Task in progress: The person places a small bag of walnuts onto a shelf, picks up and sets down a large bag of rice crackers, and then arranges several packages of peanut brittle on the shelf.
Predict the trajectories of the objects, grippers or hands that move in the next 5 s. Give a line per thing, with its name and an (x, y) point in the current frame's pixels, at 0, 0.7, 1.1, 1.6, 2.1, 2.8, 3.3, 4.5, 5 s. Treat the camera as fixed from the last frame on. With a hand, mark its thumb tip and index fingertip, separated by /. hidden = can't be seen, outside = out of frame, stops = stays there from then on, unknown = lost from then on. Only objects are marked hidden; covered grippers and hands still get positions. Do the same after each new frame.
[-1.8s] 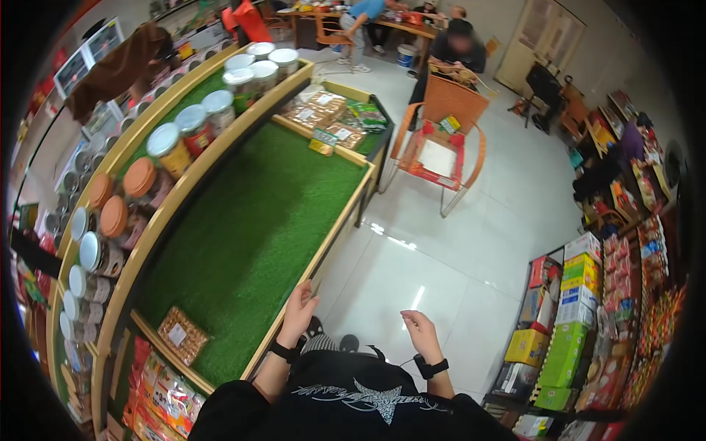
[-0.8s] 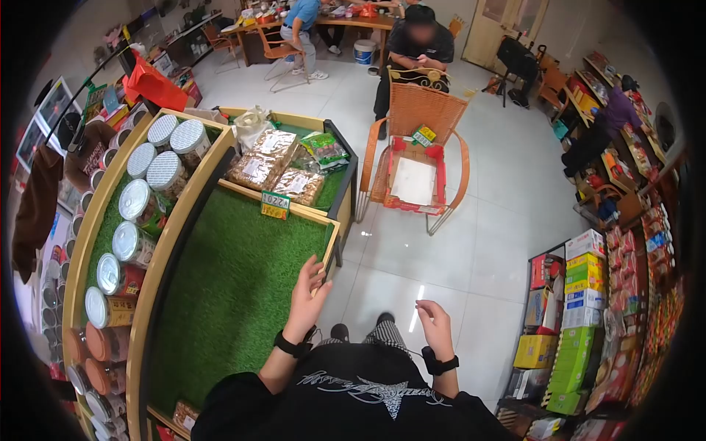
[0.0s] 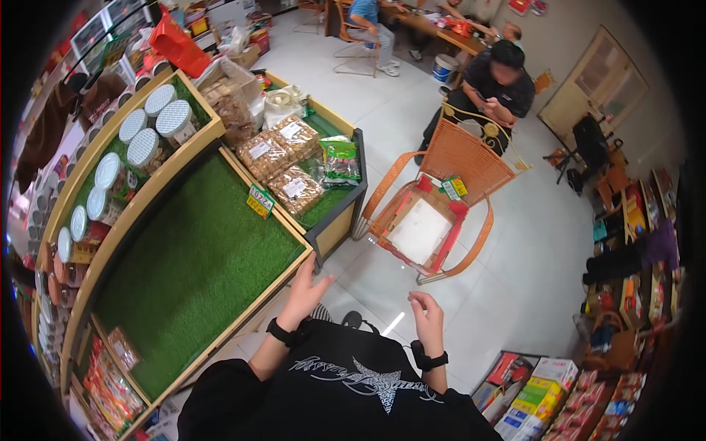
clear pack of golden brittle with white label: (296, 190) (296, 190) (296, 190) (296, 190) (291, 187) (298, 183) (273, 342) outside outside
left hand: (330, 278)/(313, 253) (279, 205)/(264, 195) (269, 195)/(267, 195) (294, 186)/(297, 199) (300, 198)/(294, 215) (297, 200)/(307, 214) (309, 361)/(293, 361) outside outside
right hand: (415, 302)/(412, 295) (365, 207)/(362, 203) (335, 179)/(333, 177) (319, 177)/(322, 181) (312, 196)/(317, 193) (327, 172)/(325, 177) (308, 312)/(292, 310) (208, 433)/(205, 427) outside/(195, 435)

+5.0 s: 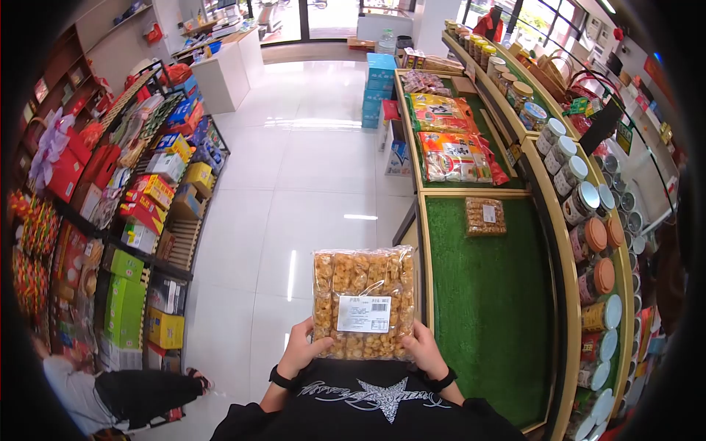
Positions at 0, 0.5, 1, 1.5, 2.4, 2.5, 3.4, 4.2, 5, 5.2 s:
clear pack of golden brittle with white label: (364, 303) (332, 208) (359, 177) (422, 141) (456, 217) stops
left hand: (332, 339)/(331, 321) (297, 237)/(300, 218) (331, 194)/(331, 178) (402, 157)/(396, 145) (455, 202)/(455, 202) (457, 205)/(456, 206) (464, 204)/(463, 207) (456, 209)/(453, 215) (415, 341)/(417, 349) (397, 363)/(398, 374)
right hand: (400, 338)/(397, 320) (356, 250)/(365, 238) (377, 211)/(388, 203) (445, 170)/(454, 160) (461, 225)/(455, 235) (462, 225)/(452, 237) (472, 227)/(466, 239) (438, 265)/(437, 280) (310, 363)/(313, 367) (300, 366)/(305, 369)

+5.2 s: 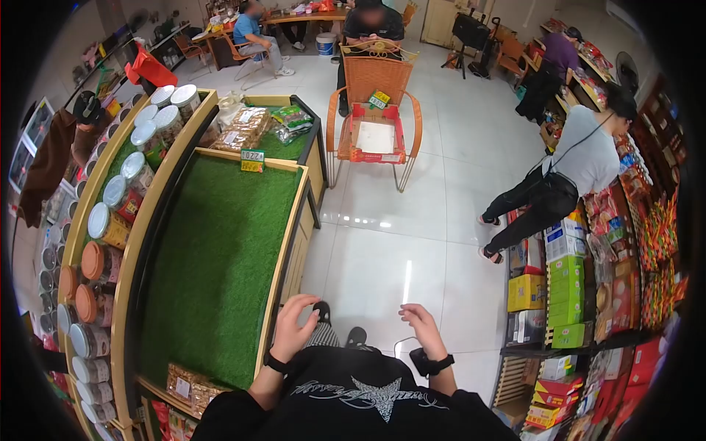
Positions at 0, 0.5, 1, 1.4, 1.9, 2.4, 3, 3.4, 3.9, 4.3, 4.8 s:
clear pack of golden brittle with white label: (234, 139) (234, 139) (234, 139) (234, 139) (234, 139) (234, 139) (234, 139) (230, 135) (237, 141) (252, 128) (293, 141)
left hand: (315, 313)/(316, 301) (304, 203)/(304, 193) (295, 162)/(294, 153) (321, 129)/(314, 124) (330, 116)/(318, 114) (274, 120)/(261, 121) (253, 115)/(250, 118) (228, 135)/(226, 143) (240, 138)/(230, 150) (249, 123)/(245, 134) (319, 133)/(302, 159)
right hand: (407, 312)/(402, 307) (409, 222)/(408, 217) (385, 165)/(384, 156) (390, 121)/(387, 114) (379, 111)/(376, 110) (322, 95)/(319, 95) (275, 102)/(272, 103) (249, 130)/(249, 130) (261, 138)/(259, 139) (269, 121)/(271, 127) (307, 124)/(299, 133)

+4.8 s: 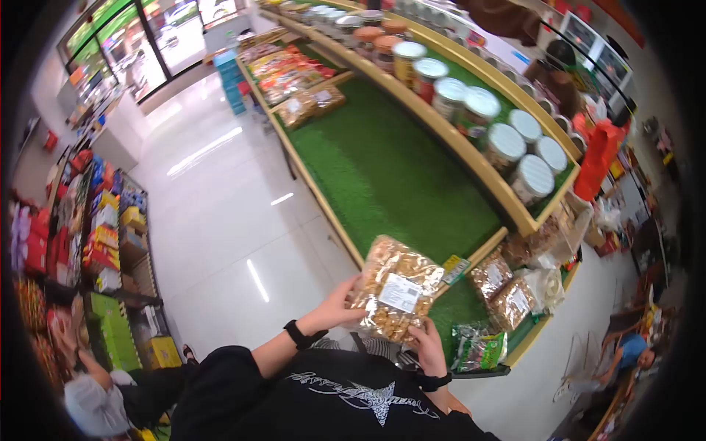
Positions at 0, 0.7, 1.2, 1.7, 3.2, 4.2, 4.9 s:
clear pack of golden brittle with white label: (396, 290) (221, 291) (214, 196) (234, 163) (282, 78) (327, 111) (338, 117)
left hand: (367, 313)/(361, 277) (200, 323)/(193, 300) (192, 228)/(185, 213) (210, 185)/(205, 177) (259, 86)/(265, 76) (317, 112)/(321, 117) (303, 118)/(309, 120)
right hand: (410, 328)/(416, 315) (252, 306)/(256, 278) (244, 200)/(247, 185) (262, 170)/(268, 161) (288, 99)/(303, 92) (328, 126)/(337, 132) (340, 128)/(351, 135)

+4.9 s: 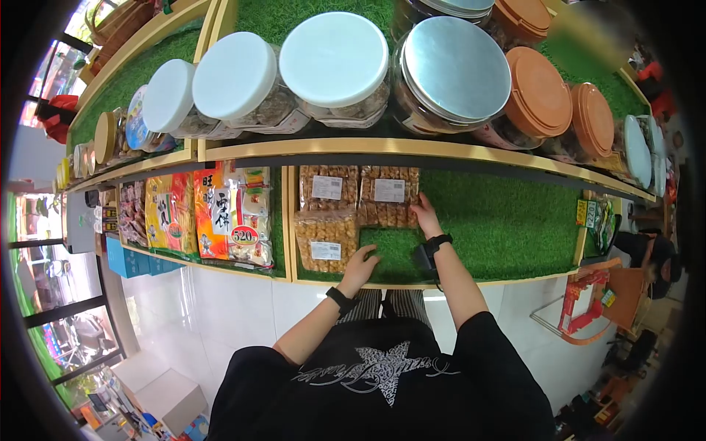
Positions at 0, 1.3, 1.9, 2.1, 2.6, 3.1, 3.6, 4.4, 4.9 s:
clear pack of golden brittle with white label: (609, 182) (609, 182) (609, 182) (609, 182) (609, 182) (609, 182) (609, 182) (612, 191) (621, 246)
left hand: (374, 258)/(373, 245) (497, 338)/(496, 327) (549, 374)/(547, 370) (559, 366)/(556, 362) (613, 306)/(613, 302) (608, 259)/(605, 254) (628, 211)/(623, 208) (610, 195)/(605, 198) (623, 270)/(611, 258)
right hand: (410, 205)/(419, 192) (519, 360)/(523, 352) (516, 399)/(519, 395) (524, 394)/(528, 390) (587, 358)/(591, 359) (609, 304)/(611, 302) (635, 212)/(632, 208) (619, 204)/(615, 202) (625, 259)/(624, 244)

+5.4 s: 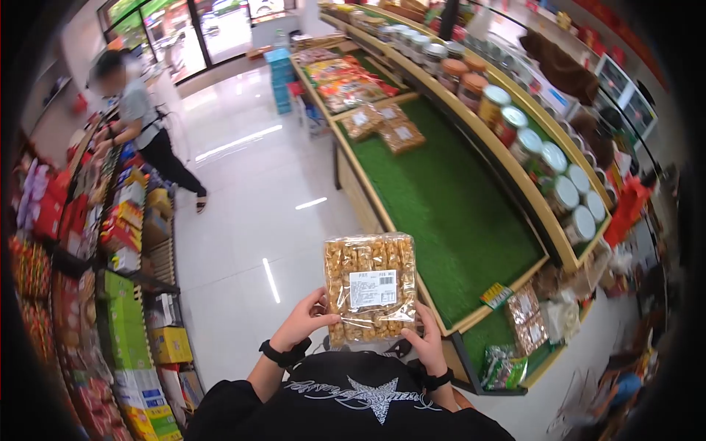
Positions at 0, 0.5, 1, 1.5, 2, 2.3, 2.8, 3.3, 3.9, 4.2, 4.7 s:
clear pack of golden brittle with white label: (371, 288) (283, 282) (289, 192) (294, 160) (265, 119) (273, 118) (336, 95) (377, 107) (384, 138) stops
left hand: (339, 318)/(335, 292) (260, 321)/(254, 296) (266, 223)/(260, 206) (273, 178)/(270, 172) (245, 131)/(244, 126) (252, 126)/(254, 121) (310, 96)/(312, 86) (358, 99)/(360, 94) (377, 121)/(377, 128) stops
right hand: (404, 330)/(415, 303) (319, 297)/(320, 270) (320, 198)/(321, 186) (323, 161)/(324, 154) (285, 122)/(290, 117) (289, 123)/(297, 118) (345, 106)/(357, 104) (380, 120)/(388, 120) (388, 148)/(392, 156) (385, 146)/(393, 158) (384, 140)/(391, 155)

